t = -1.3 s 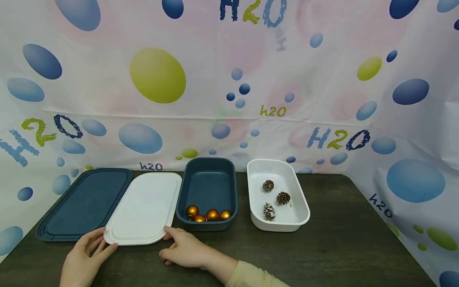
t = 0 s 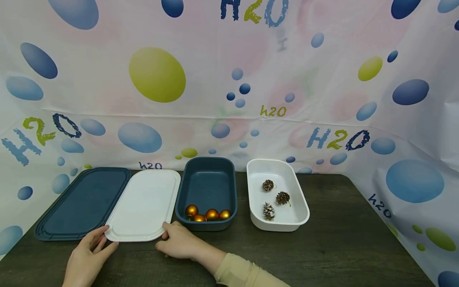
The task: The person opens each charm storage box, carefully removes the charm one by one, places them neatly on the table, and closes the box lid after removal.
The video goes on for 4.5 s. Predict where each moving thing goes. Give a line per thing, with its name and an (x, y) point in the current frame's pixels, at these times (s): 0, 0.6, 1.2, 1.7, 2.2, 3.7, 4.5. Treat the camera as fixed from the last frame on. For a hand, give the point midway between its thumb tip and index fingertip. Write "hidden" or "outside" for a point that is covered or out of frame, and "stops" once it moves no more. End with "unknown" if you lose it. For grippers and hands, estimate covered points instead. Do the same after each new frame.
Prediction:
gold ball ornament: (191, 210) (191, 210) (191, 210) (191, 210) (192, 209) (194, 226) (194, 241)
left hand: (112, 233) (114, 231) (149, 213) (178, 205) (183, 208) (182, 207) unknown
right hand: (157, 238) (159, 233) (170, 232) (190, 207) (191, 207) (195, 228) (192, 242)

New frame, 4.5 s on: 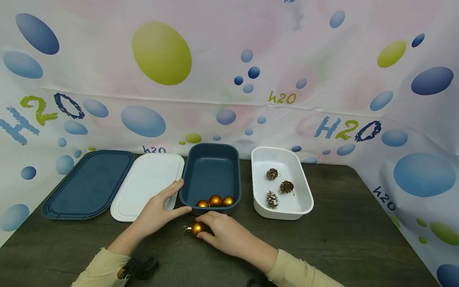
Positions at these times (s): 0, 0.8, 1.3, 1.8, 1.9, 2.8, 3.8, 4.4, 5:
gold ball ornament: (203, 204) (203, 204) (203, 204) (203, 204) (203, 204) (202, 203) (209, 209) (212, 227) (212, 228)
right hand: (195, 229) (192, 226) (195, 226) (202, 198) (201, 198) (200, 203) (207, 211) (208, 228) (208, 230)

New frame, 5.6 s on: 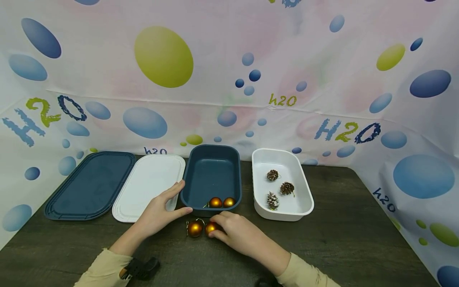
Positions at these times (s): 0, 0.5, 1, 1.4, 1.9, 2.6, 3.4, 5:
gold ball ornament: (216, 203) (216, 203) (216, 203) (216, 203) (216, 203) (215, 203) (221, 199) (234, 226)
right hand: (208, 230) (208, 230) (209, 229) (213, 225) (216, 199) (212, 204) (220, 200) (232, 226)

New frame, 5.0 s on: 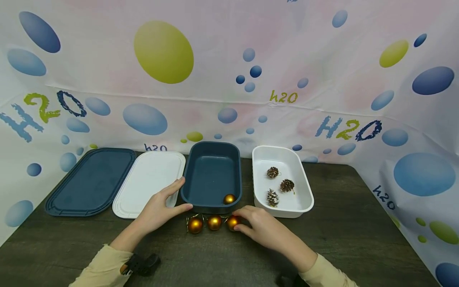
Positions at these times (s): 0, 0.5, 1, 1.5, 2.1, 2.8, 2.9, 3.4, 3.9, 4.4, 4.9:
gold ball ornament: (229, 199) (229, 199) (229, 199) (229, 199) (229, 199) (227, 198) (227, 198) (221, 196) (228, 199) (228, 190) (228, 188)
right hand: (232, 223) (232, 223) (235, 219) (232, 202) (223, 191) (222, 201) (222, 202) (219, 195) (229, 197) (221, 193) (225, 189)

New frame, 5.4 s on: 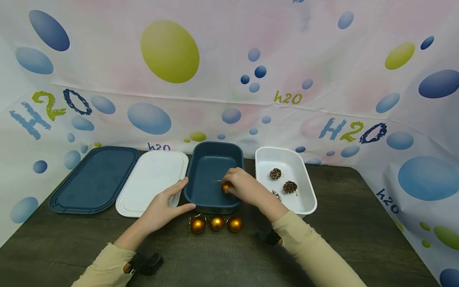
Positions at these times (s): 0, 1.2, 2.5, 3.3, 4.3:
gold ball ornament: (227, 187) (247, 212) (253, 228) (252, 226) (250, 224)
right hand: (222, 190) (247, 216) (252, 229) stops

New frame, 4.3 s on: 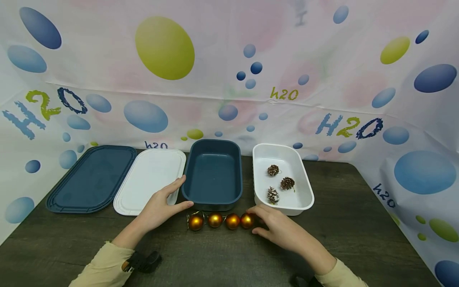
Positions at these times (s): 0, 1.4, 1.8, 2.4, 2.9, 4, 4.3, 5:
right hand: (249, 223) (287, 196) (295, 193) (300, 190) (299, 190) unknown

